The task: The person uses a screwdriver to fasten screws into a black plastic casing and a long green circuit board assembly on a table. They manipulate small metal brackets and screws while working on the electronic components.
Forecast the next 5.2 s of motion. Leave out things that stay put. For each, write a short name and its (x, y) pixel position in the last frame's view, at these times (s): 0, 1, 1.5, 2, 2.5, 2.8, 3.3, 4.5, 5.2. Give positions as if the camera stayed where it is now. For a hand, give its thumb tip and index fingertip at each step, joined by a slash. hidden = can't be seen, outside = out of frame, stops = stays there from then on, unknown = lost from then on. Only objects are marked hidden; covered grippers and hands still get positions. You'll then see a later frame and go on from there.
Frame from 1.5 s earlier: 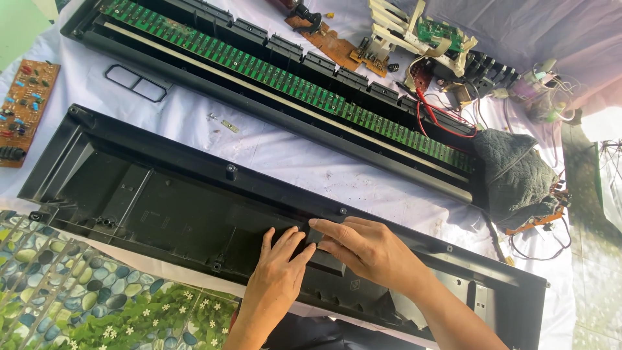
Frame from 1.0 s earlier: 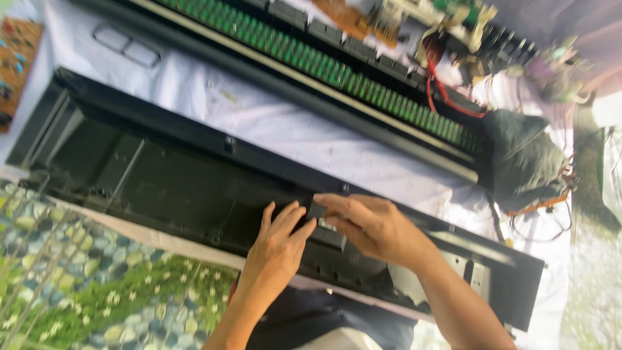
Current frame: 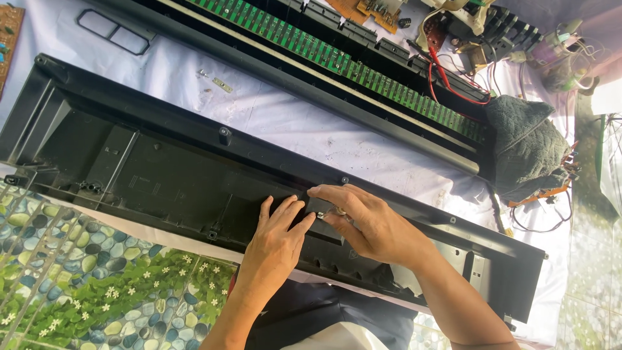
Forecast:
small silver screwdriver: (340, 212) hidden hidden (333, 222) (385, 163) (304, 51) outside outside outside
left hand: (300, 231)/(312, 216) (299, 231)/(311, 216) (302, 230)/(314, 217) (302, 229)/(314, 217) (299, 233)/(310, 219) (273, 233)/(283, 216) (185, 209)/(183, 189) (190, 2)/outside (189, 3)/outside
right hand: (328, 218)/(316, 197) (327, 219)/(320, 200) (333, 210)/(335, 209) (328, 220)/(321, 206) (383, 153)/(379, 147) (298, 57)/(289, 49) outside outside outside

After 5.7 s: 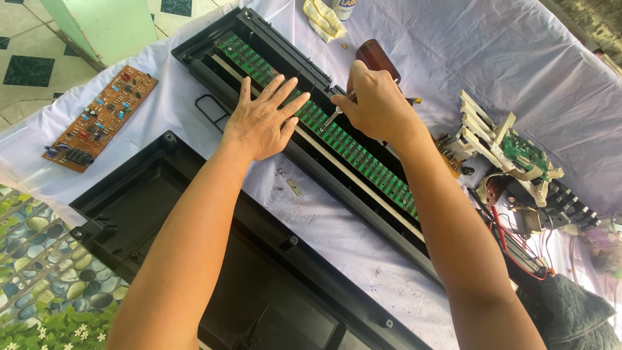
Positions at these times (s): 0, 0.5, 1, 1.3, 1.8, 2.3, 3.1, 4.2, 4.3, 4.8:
small silver screwdriver: (338, 111) (338, 110) (334, 113) (326, 120) (335, 101) (334, 106) hidden hidden hidden (337, 107)
right hand: (335, 100)/(359, 93) (334, 103)/(350, 93) (339, 69)/(356, 93) (338, 59)/(346, 93) (321, 72)/(345, 80) (334, 97)/(347, 88) (335, 107)/(338, 99) (332, 102)/(338, 97) (330, 105)/(333, 99) (332, 107)/(342, 92)

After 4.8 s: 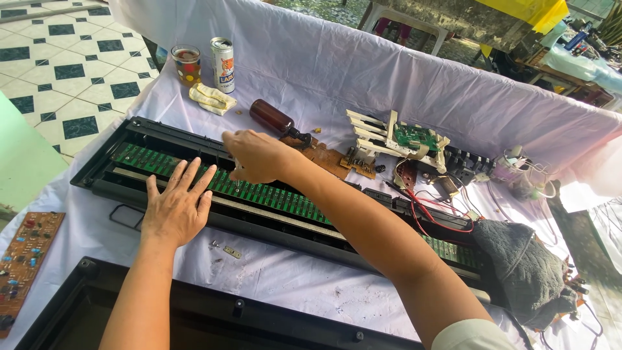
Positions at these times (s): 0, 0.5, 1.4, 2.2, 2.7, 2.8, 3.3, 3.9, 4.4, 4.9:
right hand: (232, 172)/(236, 157) (231, 167)/(237, 156) (233, 169)/(232, 159) (230, 171)/(230, 155) (225, 164)/(220, 154) (222, 162)/(215, 154) (230, 187)/(238, 182) (235, 192)/(241, 188) stops

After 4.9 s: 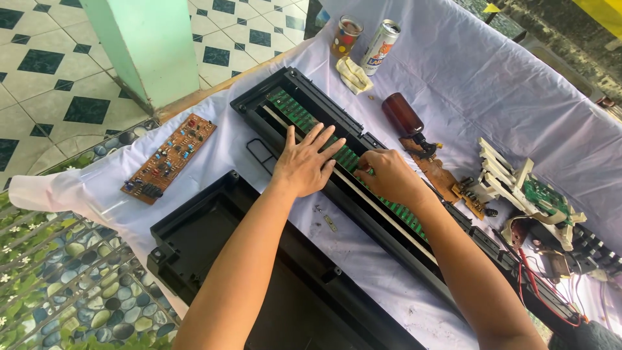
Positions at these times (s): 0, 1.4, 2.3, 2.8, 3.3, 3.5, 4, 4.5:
small silver screwdriver: hidden (367, 146) hidden hidden (331, 109) (332, 107) stops
left hand: (333, 162)/(347, 139) (331, 161)/(344, 138) (331, 159)/(337, 145) (332, 160)/(334, 149) (326, 165)/(323, 160) (333, 164)/(335, 153) (325, 164)/(325, 156) (330, 164)/(325, 161)
right hand: (358, 174)/(360, 170) (353, 148)/(353, 146) (289, 94)/(289, 92) (287, 94)/(290, 93) (280, 90)/(289, 97) (278, 90)/(289, 100) (282, 93)/(291, 101) (284, 92)/(291, 99)

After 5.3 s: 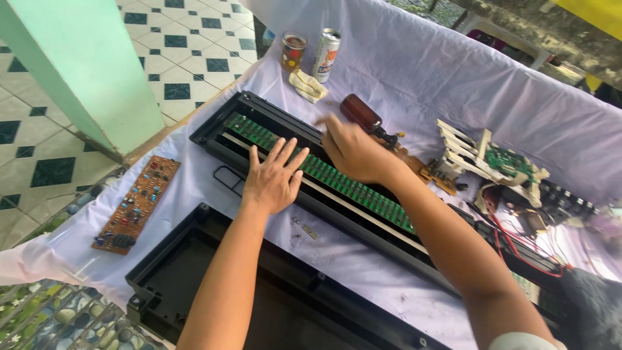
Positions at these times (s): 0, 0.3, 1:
small silver screwdriver: (360, 219) (394, 273) outside
left hand: (299, 173)/(308, 151) (302, 174)/(311, 152) (326, 204)/(330, 171)
right hand: (322, 141)/(317, 132) (395, 276)/(388, 269) outside

